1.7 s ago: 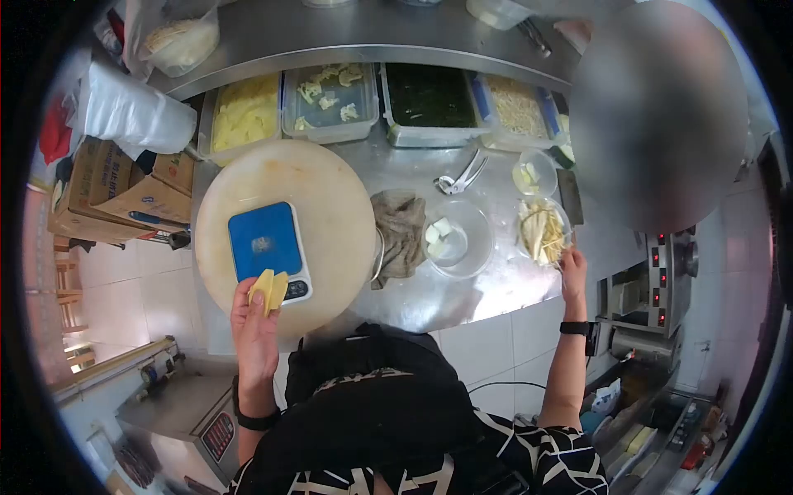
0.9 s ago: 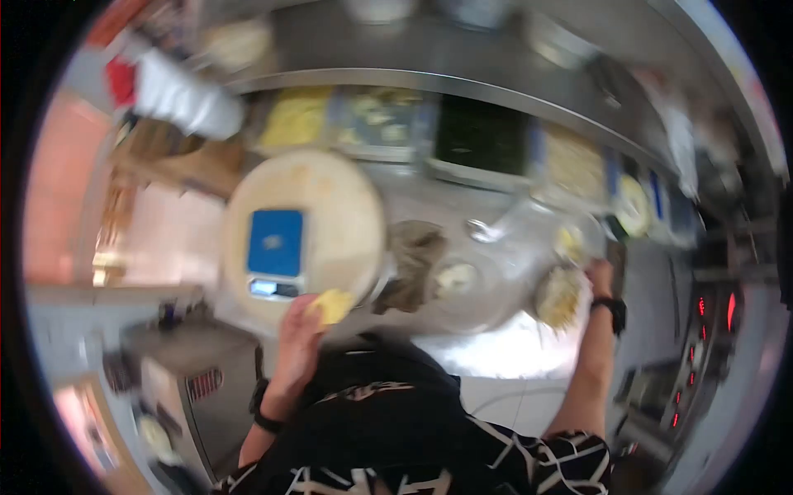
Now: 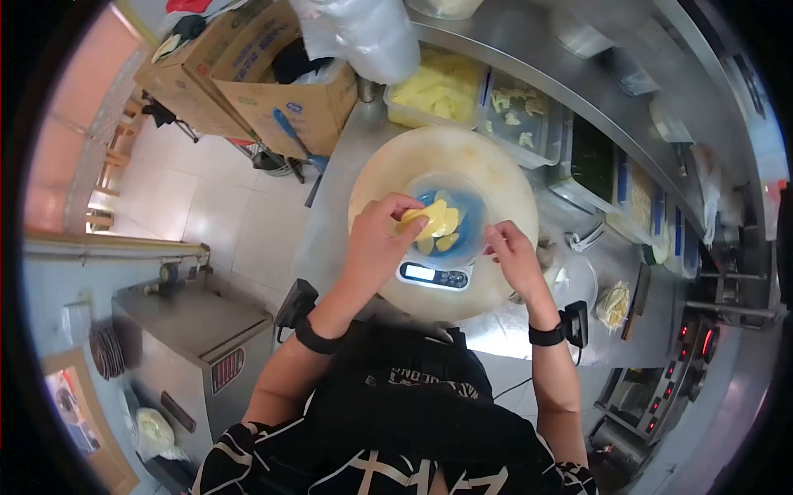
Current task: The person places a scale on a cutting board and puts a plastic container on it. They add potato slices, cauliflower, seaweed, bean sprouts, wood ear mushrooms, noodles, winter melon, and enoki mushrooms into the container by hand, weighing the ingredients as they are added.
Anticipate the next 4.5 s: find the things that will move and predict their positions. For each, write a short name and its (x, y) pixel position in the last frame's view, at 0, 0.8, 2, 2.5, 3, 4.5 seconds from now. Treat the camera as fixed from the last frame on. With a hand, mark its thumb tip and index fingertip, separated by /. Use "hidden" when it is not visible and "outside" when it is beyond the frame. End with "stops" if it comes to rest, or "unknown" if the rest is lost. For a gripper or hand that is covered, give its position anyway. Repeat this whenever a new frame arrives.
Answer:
handful of cauliflower florets: hidden (501, 130) (464, 196) (457, 203) stops
left hand: (421, 223)/(416, 208) (392, 222)/(398, 217) (372, 234)/(375, 228) (374, 240)/(380, 231) (389, 233)/(383, 229) (379, 237)/(382, 231)
right hand: (498, 229)/(499, 236) (494, 133)/(502, 116) (476, 199)/(459, 170) (508, 191)/(500, 182) (585, 169)/(595, 169) (649, 149)/(637, 140)

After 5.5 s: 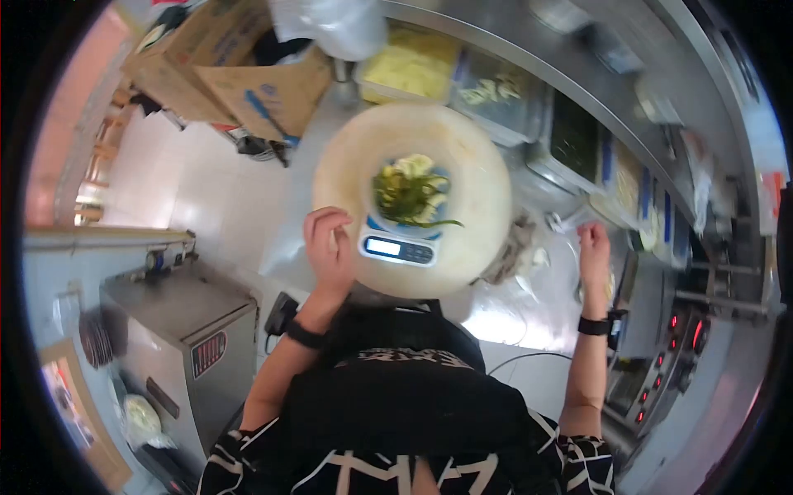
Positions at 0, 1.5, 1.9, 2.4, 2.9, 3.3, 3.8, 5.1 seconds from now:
large clear plastic bowl: (543, 272) (523, 133) (558, 297) (549, 288) stops
long green seaweed strand: (439, 224) (439, 224) (456, 226) (472, 199) (491, 165) hidden hidden hidden
handful of bean sprouts: hidden hidden hidden hidden hidden hidden (626, 201) (637, 178)
left hand: (346, 228)/(352, 218) (336, 233)/(343, 231) (431, 239)/(440, 223) (459, 217)/(461, 203) (435, 135)/(411, 74) (413, 248)/(421, 235) (485, 275)/(495, 270) (364, 207)/(346, 178)
right hand: (571, 233)/(575, 232) (558, 201)/(561, 218) (582, 315)/(580, 325) (587, 270)/(584, 265) (547, 99)/(534, 101) (538, 117)/(539, 98) (622, 199)/(625, 197) (639, 189)/(638, 182)

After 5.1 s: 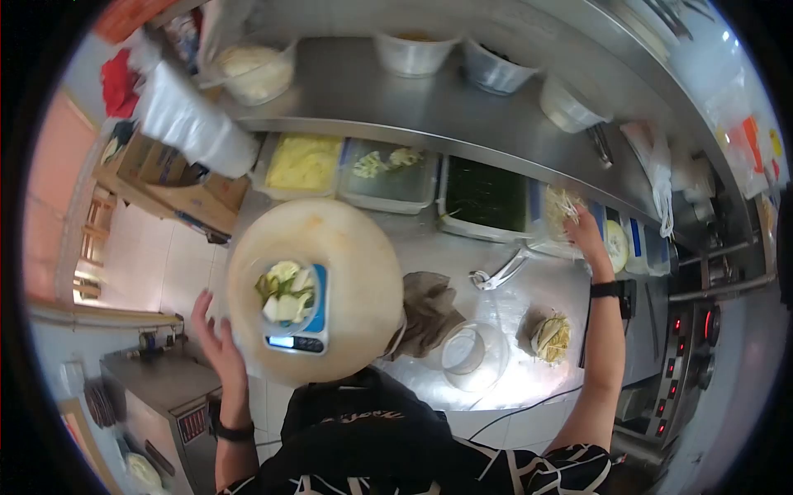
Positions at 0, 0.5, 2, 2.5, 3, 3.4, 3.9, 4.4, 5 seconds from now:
handful of bean sprouts: (565, 205) (315, 268) hidden (284, 293) stops
left hand: (227, 318)/(213, 298) (259, 317)/(245, 285) (307, 271)/(314, 264) (273, 303)/(278, 286) (221, 324)/(221, 305) (241, 338)/(247, 327) (251, 364)/(254, 362) (245, 325)/(243, 310) (233, 319)/(232, 317)
right hand: (564, 220)/(563, 211) (300, 290)/(292, 270) (540, 205)/(542, 199) (549, 219)/(547, 219) (548, 223)/(542, 219) (558, 212)/(558, 218) (285, 297)/(284, 292) (282, 310)/(266, 306) (461, 209)/(459, 203)

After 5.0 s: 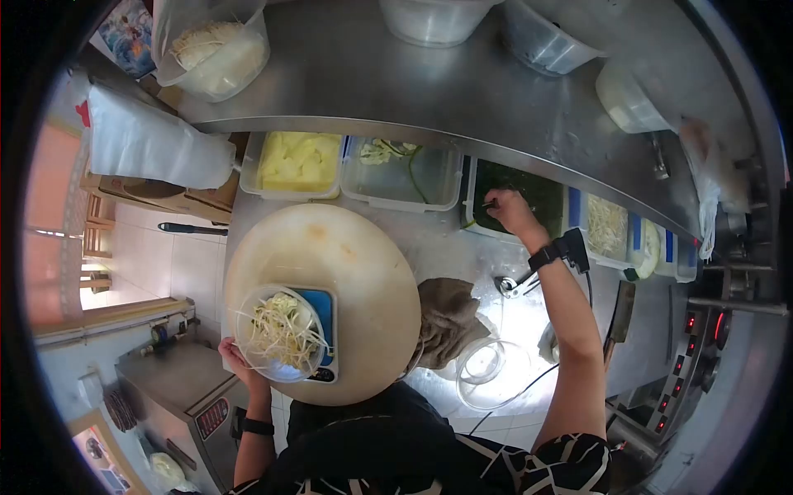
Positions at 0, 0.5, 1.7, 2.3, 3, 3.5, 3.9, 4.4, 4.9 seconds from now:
white tofu pieces: hidden hidden hidden hidden hidden (625, 81) (486, 154) (274, 333) (274, 333)
right hand: (490, 208)/(488, 200) (595, 221)/(594, 214) (402, 169)/(410, 177) (642, 182)/(632, 171) (625, 95)/(624, 83) (626, 83)/(626, 76) (470, 172)/(472, 159) (291, 276)/(288, 268) (429, 6)/outside

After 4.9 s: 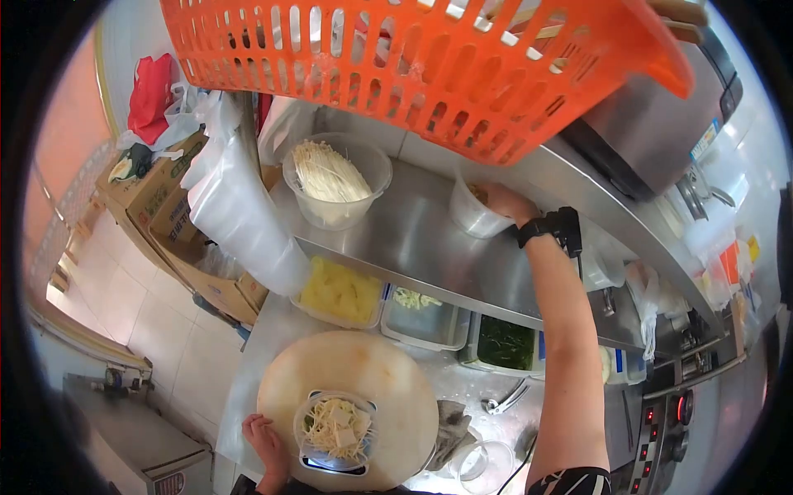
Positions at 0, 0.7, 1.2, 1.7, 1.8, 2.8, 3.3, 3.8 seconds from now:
handful of yellow noodles: (481, 193) (498, 185) (502, 181) (489, 248) (466, 287) (328, 435) (345, 433) (339, 430)
few yellow noodle strands: hidden hidden hidden hidden hidden hidden (348, 387) (408, 413)
left hand: (268, 433)/(268, 424) (268, 430)/(270, 426) (267, 430)/(269, 426) (268, 428)/(267, 421) (270, 431)/(267, 422) (308, 414)/(309, 391) (341, 442)/(344, 423) (335, 446)/(332, 431)
right hand: (479, 202)/(478, 189) (524, 162)/(526, 172) (541, 156)/(535, 156) (528, 221)/(513, 206) (510, 252)/(495, 236) (356, 423)/(351, 411) (349, 379)/(348, 384) (433, 366)/(423, 377)

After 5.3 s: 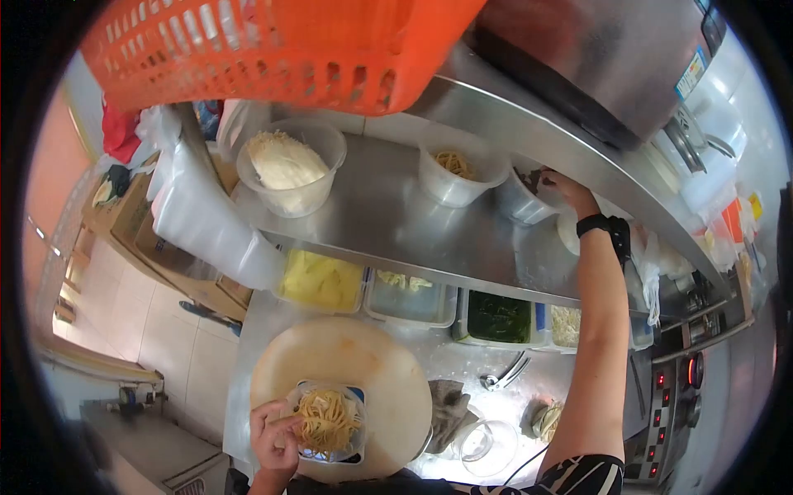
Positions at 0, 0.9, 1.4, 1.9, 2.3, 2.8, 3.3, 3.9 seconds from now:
black wood ear mushrooms: (534, 179) (319, 404) stops
small bunch of enoki mushrooms: hidden hidden hidden hidden (298, 144) (339, 107) (310, 305) (299, 413)
left hand: (293, 430)/(299, 424) (266, 449)/(270, 441) (276, 433)/(278, 432) (281, 433)/(281, 433) (280, 433)/(280, 434) (281, 433)/(280, 433) (279, 430)/(280, 431) (276, 428)/(280, 432)
right hand: (548, 176)/(546, 170) (358, 421)/(340, 411) (289, 198)/(289, 191) (307, 176)/(325, 172) (302, 171)/(323, 164) (333, 83)/(329, 86) (308, 304)/(291, 288) (326, 434)/(318, 402)

